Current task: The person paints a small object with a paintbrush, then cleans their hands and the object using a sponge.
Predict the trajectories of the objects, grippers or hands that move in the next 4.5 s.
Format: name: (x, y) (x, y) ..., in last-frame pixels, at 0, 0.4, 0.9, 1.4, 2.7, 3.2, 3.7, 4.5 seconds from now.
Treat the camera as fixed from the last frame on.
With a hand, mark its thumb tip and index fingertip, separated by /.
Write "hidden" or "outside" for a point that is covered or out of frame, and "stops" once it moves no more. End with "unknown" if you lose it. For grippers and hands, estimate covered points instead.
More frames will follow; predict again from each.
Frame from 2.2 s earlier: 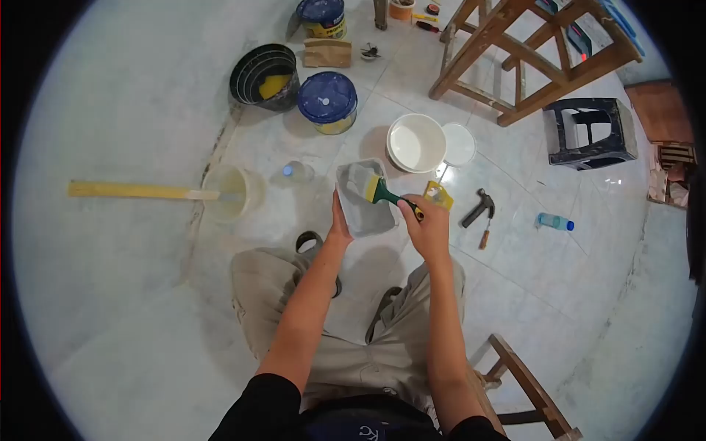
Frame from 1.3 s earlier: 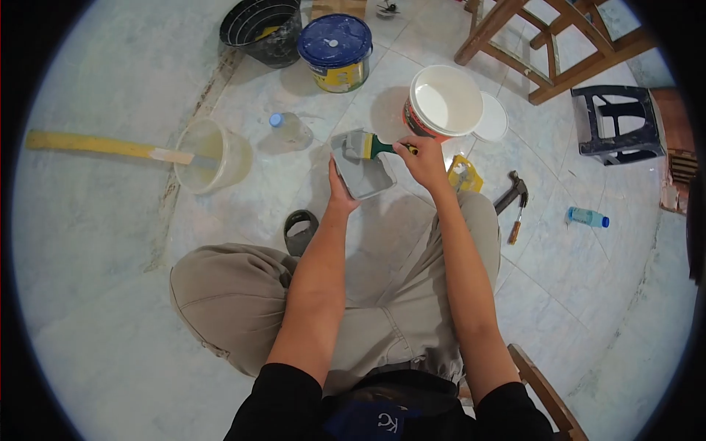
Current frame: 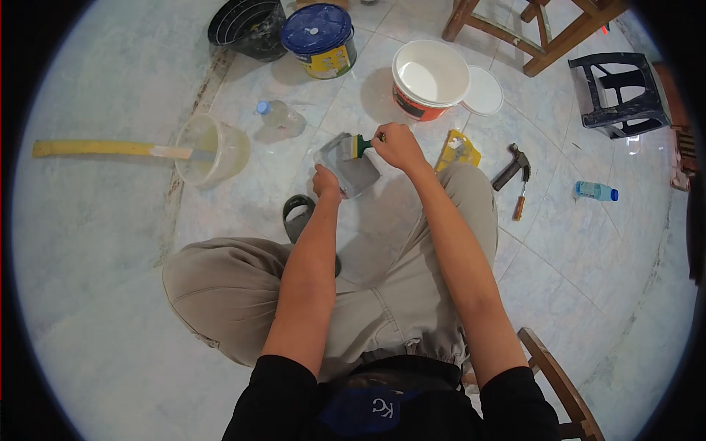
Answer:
green and yellow paintbrush: (363, 144) (339, 142) (326, 135) (319, 132) stops
left hand: (319, 166)/(324, 172) (321, 152)/(308, 143) (326, 149)/(319, 135) (312, 135)/(304, 134) (313, 152)/(302, 124) (329, 197)/(325, 157) (304, 208)/(298, 167) (266, 215)/(260, 176)
right hand: (376, 141)/(378, 139) (339, 144)/(344, 143) (324, 138)/(324, 128) (345, 129)/(347, 117) (358, 145)/(362, 136) (384, 117)/(396, 87) (361, 80)/(368, 82) (335, 26)/(343, 30)

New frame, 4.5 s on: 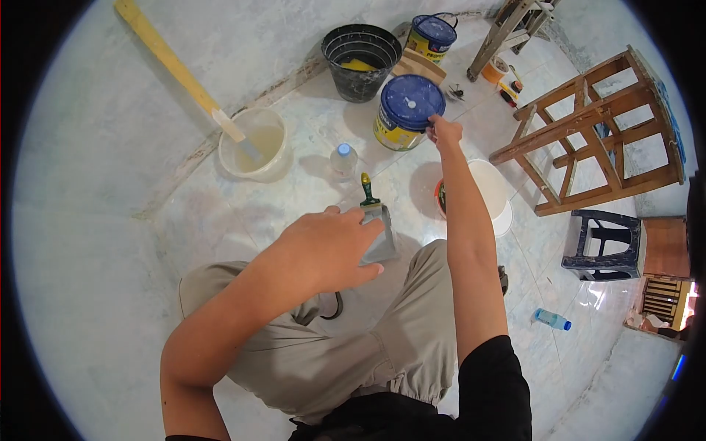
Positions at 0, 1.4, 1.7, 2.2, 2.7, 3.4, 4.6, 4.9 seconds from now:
blue paint bucket lid: (413, 101) (444, 164) (448, 151) stops
yellow and blue paint bucket: (404, 121) (404, 121) (404, 121) (407, 116) (407, 115) (410, 140) (417, 169) (417, 169)
left hand: (370, 268)/(368, 231) (408, 284)/(408, 247) (393, 284)/(393, 247) (366, 279)/(363, 239) (360, 274)/(358, 232) (369, 261)/(370, 222) (327, 221)/(321, 214) (357, 222)/(351, 222)
right hand: (430, 116)/(434, 123) (443, 159)/(449, 149) (429, 131)/(429, 134) (425, 125)/(427, 131) (425, 124)/(425, 130) (422, 153)/(424, 159) (441, 197)/(439, 201) (454, 201)/(450, 205)

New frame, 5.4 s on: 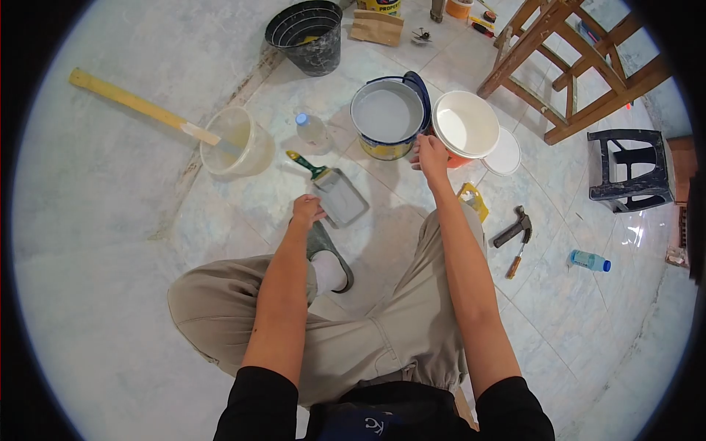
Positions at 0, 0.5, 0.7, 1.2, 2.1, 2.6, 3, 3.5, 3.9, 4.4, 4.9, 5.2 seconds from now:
clear plastic paint tray: (340, 197) (329, 192) stops
green and yellow paintbrush: (311, 168) (293, 167) stops
yellow and blue paint bucket: (387, 118) (387, 118) (387, 118) (387, 118) (387, 118) (385, 113) (387, 115) (385, 117) (381, 128) (381, 136) (370, 146) (366, 153)
left hand: (320, 199)/(317, 197) (299, 193)/(299, 197) (279, 178)/(279, 189) (303, 194)/(302, 187) (245, 210)/(264, 210) (337, 169)/(341, 164) (342, 162)/(345, 156) (340, 125)/(346, 118) (342, 132)/(349, 126) (341, 144)/(356, 133) (333, 158)/(350, 142) (333, 169)/(347, 150)
right hand: (419, 134)/(415, 145) (417, 136)/(414, 149) (414, 139)/(414, 150) (407, 133)/(413, 139) (411, 147)/(422, 147) (410, 89)/(418, 83) (407, 94)/(416, 88) (395, 81)/(403, 86) (388, 88)/(398, 95) (381, 91)/(396, 100) (363, 101)/(381, 108) (353, 110)/(371, 115)

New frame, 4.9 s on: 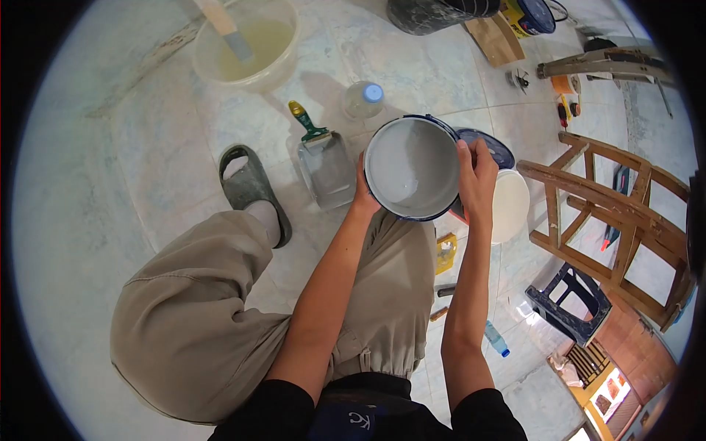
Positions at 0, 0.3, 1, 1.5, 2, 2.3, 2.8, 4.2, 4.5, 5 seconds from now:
yellow and blue paint bucket: (414, 168) (404, 172) (397, 173) (399, 172) (393, 173) (394, 172) (390, 172) (377, 172) (381, 172) (375, 172)
left hand: (364, 148)/(392, 141) (354, 156)/(381, 145) (354, 161)/(374, 150) (356, 166)/(372, 152) (353, 169)/(370, 154) (352, 169)/(368, 155) (350, 169)/(366, 154) (340, 171)/(357, 153) (347, 170)/(364, 155) (344, 171)/(363, 156)
right hand: (461, 141)/(468, 161) (446, 143)/(455, 161) (433, 142)/(446, 161) (434, 143)/(447, 162) (424, 143)/(438, 162) (423, 142)/(438, 161) (413, 141)/(430, 159) (397, 135)/(416, 152) (399, 136)/(417, 153) (388, 136)/(409, 152)

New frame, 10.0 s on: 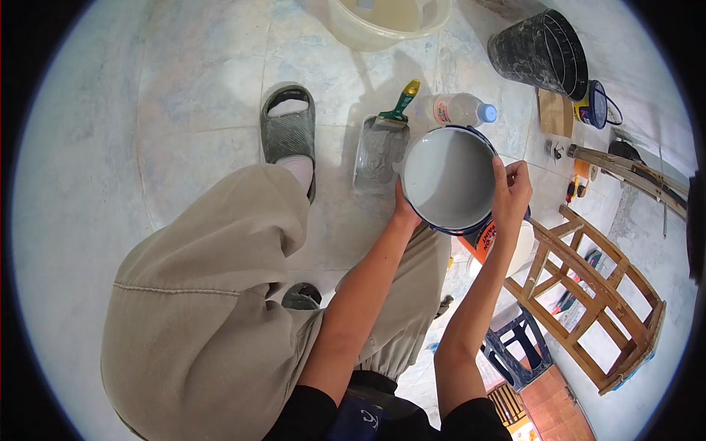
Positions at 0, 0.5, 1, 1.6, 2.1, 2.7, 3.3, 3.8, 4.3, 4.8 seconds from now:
yellow and blue paint bucket: (451, 179) (452, 181) (461, 186) (469, 186) stops
left hand: (409, 164)/(427, 154) (407, 162)/(429, 152) (414, 162)/(435, 154) (419, 167)/(446, 154) (431, 174)/(457, 161) (421, 192)/(443, 178) (416, 186)/(430, 193) (392, 143)/(393, 156) (386, 158)/(388, 153) (388, 161)/(381, 163)
right hand: (497, 157)/(504, 178) (499, 160)/(506, 180) (504, 172)/(511, 190) (524, 173)/(517, 189) (529, 180)/(516, 191) (532, 223)/(526, 210) (519, 252)/(516, 234) (462, 261)/(453, 248) (438, 250)/(432, 235) (439, 246)/(430, 232)

